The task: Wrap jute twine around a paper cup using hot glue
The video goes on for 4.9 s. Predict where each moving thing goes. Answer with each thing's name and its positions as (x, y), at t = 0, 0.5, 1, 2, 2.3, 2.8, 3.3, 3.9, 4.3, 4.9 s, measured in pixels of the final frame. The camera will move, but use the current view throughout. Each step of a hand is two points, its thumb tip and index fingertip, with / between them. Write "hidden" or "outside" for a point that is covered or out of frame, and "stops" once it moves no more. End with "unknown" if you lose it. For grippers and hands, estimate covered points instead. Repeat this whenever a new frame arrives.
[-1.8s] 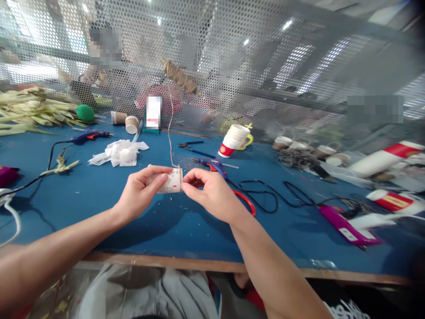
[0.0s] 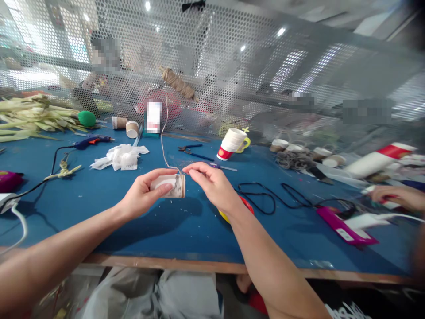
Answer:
white paper cup: (169, 185) (172, 188) (169, 182) (162, 171) (162, 171) (163, 172) stops
blue hot glue gun: (214, 166) (214, 166) (212, 168) (213, 167) (211, 172) (212, 172) (214, 173) (218, 173) stops
left hand: (174, 185)/(177, 174) (174, 188)/(179, 181) (170, 180)/(177, 175) (162, 167)/(167, 164) (163, 167)/(168, 165) (164, 168)/(169, 165) (164, 169)/(170, 166) (166, 175)/(173, 169) stops
right hand: (189, 171)/(182, 174) (195, 163)/(185, 168) (214, 175)/(216, 177) (204, 178)/(204, 178) (203, 182)/(200, 177) (204, 183)/(200, 178) (206, 183)/(203, 181) (208, 183)/(210, 185) stops

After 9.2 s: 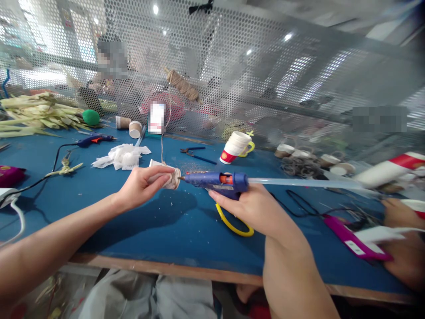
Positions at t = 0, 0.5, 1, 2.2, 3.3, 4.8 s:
left hand: (167, 177)/(174, 172) (167, 178)/(174, 173) (167, 184)/(176, 178) (168, 184)/(176, 179) (168, 177)/(175, 173) (171, 191)/(179, 185)
right hand: (212, 192)/(209, 189) (212, 192)/(209, 190) (213, 188)/(213, 189) (214, 188)/(212, 188) (213, 193)/(210, 191) (199, 164)/(196, 172)

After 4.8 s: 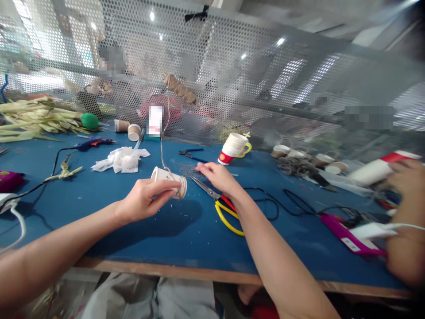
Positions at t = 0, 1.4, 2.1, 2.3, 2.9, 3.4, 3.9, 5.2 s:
white paper cup: (169, 183) (175, 195) (175, 194) (174, 193) (169, 184) (164, 182) (172, 180) (172, 181)
jute twine strand: (162, 140) (175, 144) (172, 144) (172, 144) (169, 141) (165, 140) stops
left hand: (171, 192)/(179, 186) (177, 195)/(183, 189) (176, 198)/(183, 190) (175, 198)/(182, 190) (170, 180)/(174, 174) (168, 172)/(169, 170) (173, 195)/(180, 180) (175, 182)/(178, 176)
right hand: (198, 165)/(195, 173) (187, 170)/(186, 172) (184, 175)/(183, 178) (182, 176)/(182, 179) (189, 167)/(185, 173) (178, 186)/(179, 186) (187, 177)/(188, 181) (216, 164)/(218, 171)

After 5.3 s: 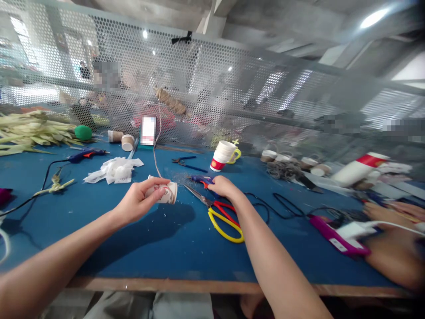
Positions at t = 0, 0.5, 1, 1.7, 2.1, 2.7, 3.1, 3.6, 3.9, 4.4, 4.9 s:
blue hot glue gun: (207, 182) (212, 159) (195, 179) (190, 187) (195, 192) stops
left hand: (164, 190)/(169, 185) (159, 186)/(166, 183) (158, 182)/(163, 180) (158, 182)/(162, 179) (157, 180)/(162, 179) (158, 181)/(162, 179) (158, 184)/(163, 180) (160, 191)/(167, 184) stops
right hand: (208, 185)/(211, 186) (212, 172)/(213, 171) (200, 193)/(204, 196) (200, 195)/(201, 196) (202, 200)/(200, 207) (203, 201)/(199, 205) (203, 199)/(202, 203) (204, 195)/(204, 199) (205, 195)/(207, 201) (206, 196)/(211, 204) (206, 195)/(212, 204)

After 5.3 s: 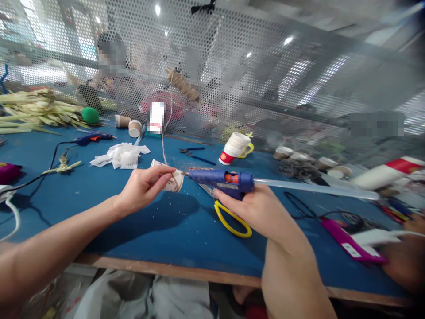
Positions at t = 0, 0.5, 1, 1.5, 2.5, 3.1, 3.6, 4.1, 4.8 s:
blue hot glue gun: (226, 180) (225, 182) (223, 185) (223, 185) (223, 187) (223, 186) (228, 180) (224, 177) (213, 171)
right hand: (217, 188)/(218, 197) (216, 191)/(214, 196) (214, 194)/(215, 202) (217, 194)/(215, 202) (216, 194)/(213, 200) (216, 194)/(213, 201) (218, 188)/(217, 195) (216, 187)/(221, 194) (214, 171)/(218, 178)

